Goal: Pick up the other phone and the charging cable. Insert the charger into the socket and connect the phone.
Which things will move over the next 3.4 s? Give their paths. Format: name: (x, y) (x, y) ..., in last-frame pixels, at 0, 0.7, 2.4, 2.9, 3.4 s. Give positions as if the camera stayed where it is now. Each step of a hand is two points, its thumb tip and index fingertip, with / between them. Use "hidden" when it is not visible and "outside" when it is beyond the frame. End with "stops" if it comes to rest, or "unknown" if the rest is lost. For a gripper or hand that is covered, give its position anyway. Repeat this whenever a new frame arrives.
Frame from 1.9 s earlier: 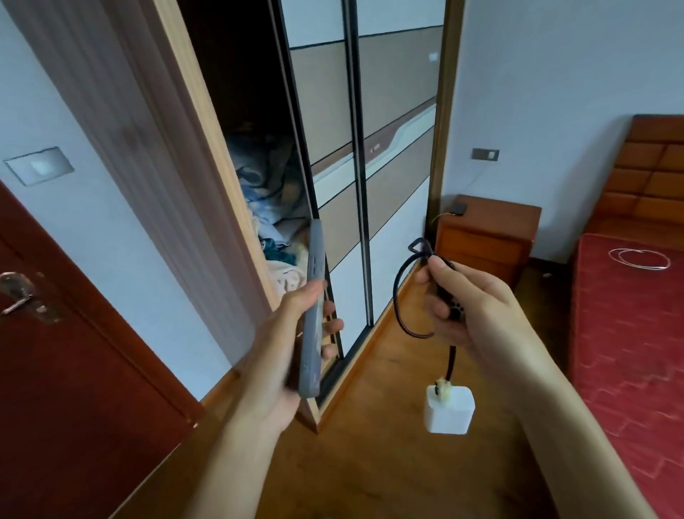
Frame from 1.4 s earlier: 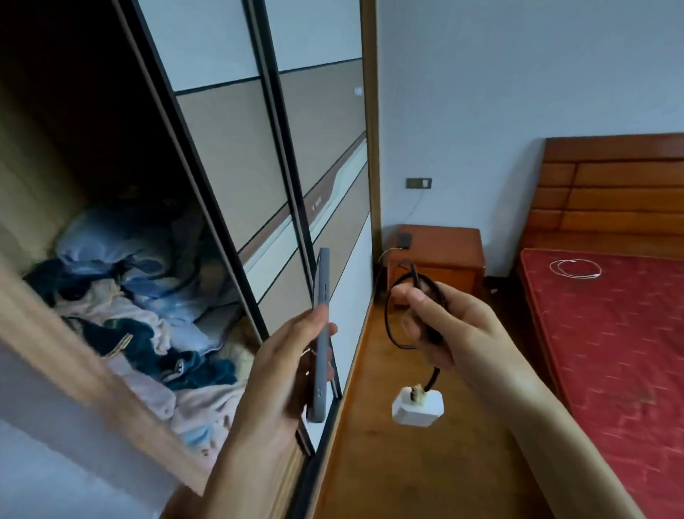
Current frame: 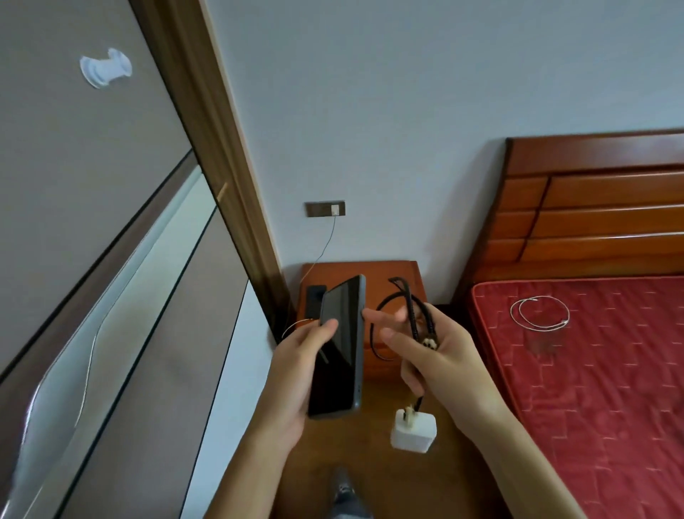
grey-edged smartphone: (338, 348) (338, 235) (347, 261) stops
white charger with black cable: (414, 428) (370, 288) (365, 272) (360, 264) (348, 258)
left hand: (338, 321)/(335, 318) (342, 264)/(342, 263) (343, 297)/(337, 293) (363, 296)/(373, 313) (351, 261)/(353, 266)
right hand: (387, 331)/(390, 328) (363, 263)/(362, 258) (361, 274)/(360, 278) (384, 259)/(372, 260) (374, 255)/(362, 265)

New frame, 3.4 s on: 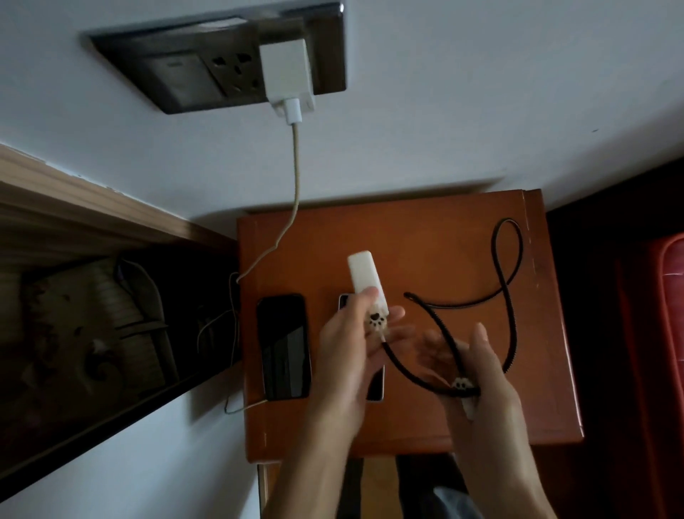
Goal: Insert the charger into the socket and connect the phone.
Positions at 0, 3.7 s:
white charger with black cable: (368, 287) (236, 124)
left hand: (378, 292)/(383, 295) (220, 103)/(258, 140)
right hand: (489, 328)/(426, 330) (201, 168)/(249, 153)

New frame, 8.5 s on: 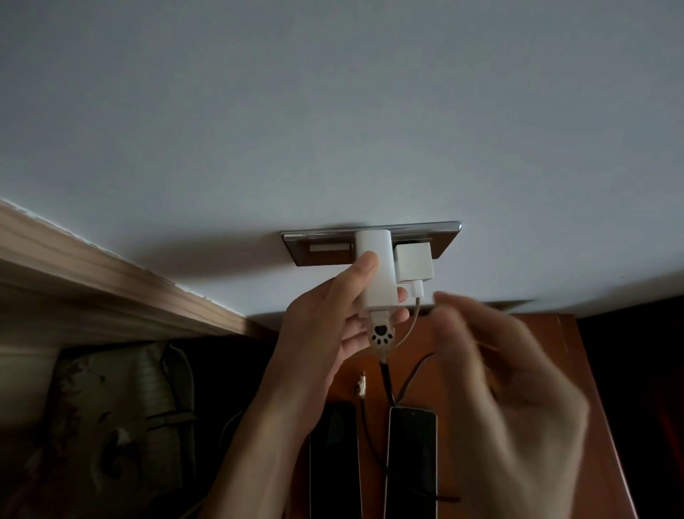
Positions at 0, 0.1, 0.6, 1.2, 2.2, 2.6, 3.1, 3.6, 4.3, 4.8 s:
grey-edged smartphone: (411, 462) (411, 462) (411, 462) (411, 462) (411, 462) (411, 462) (411, 462) (417, 462) (433, 449) (436, 446)
white charger with black cable: (376, 273) (377, 272) (375, 273) (375, 273) (375, 273) (415, 380) (469, 438) (484, 451) (545, 474) (545, 467)
left hand: (380, 264)/(399, 267) (381, 268)/(396, 267) (326, 245)/(370, 263) (327, 241)/(367, 263) (363, 456)/(377, 450) (375, 392)/(358, 378) (435, 513)/(427, 505) (449, 496)/(390, 447) (469, 456)/(401, 425) (469, 444)/(409, 427)
right hand: (424, 309)/(432, 286) (453, 281)/(448, 273) (430, 260)/(423, 270) (426, 259)/(423, 274) (433, 447)/(422, 451) (409, 432)/(400, 424) outside/(427, 504) outside outside outside/(469, 509)

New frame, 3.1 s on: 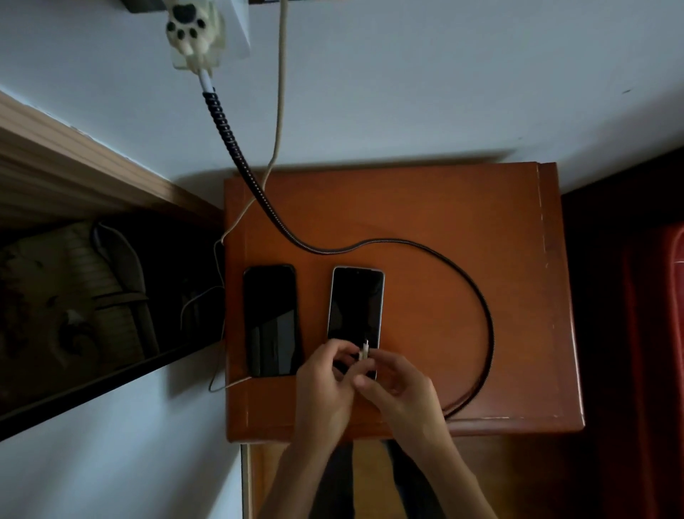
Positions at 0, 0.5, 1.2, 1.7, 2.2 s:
grey-edged smartphone: (356, 316) (357, 316) (373, 301) stops
white charger with black cable: (374, 241) (394, 257) (461, 264) (464, 260) (465, 251)
left hand: (372, 359)/(364, 353) (388, 345)/(332, 305) (408, 304)/(343, 282) (408, 290)/(351, 284) (411, 300)/(342, 286)
right hand: (355, 375)/(365, 353) (382, 375)/(378, 378) (397, 382)/(400, 365) (410, 375)/(403, 351) (404, 371)/(398, 366)

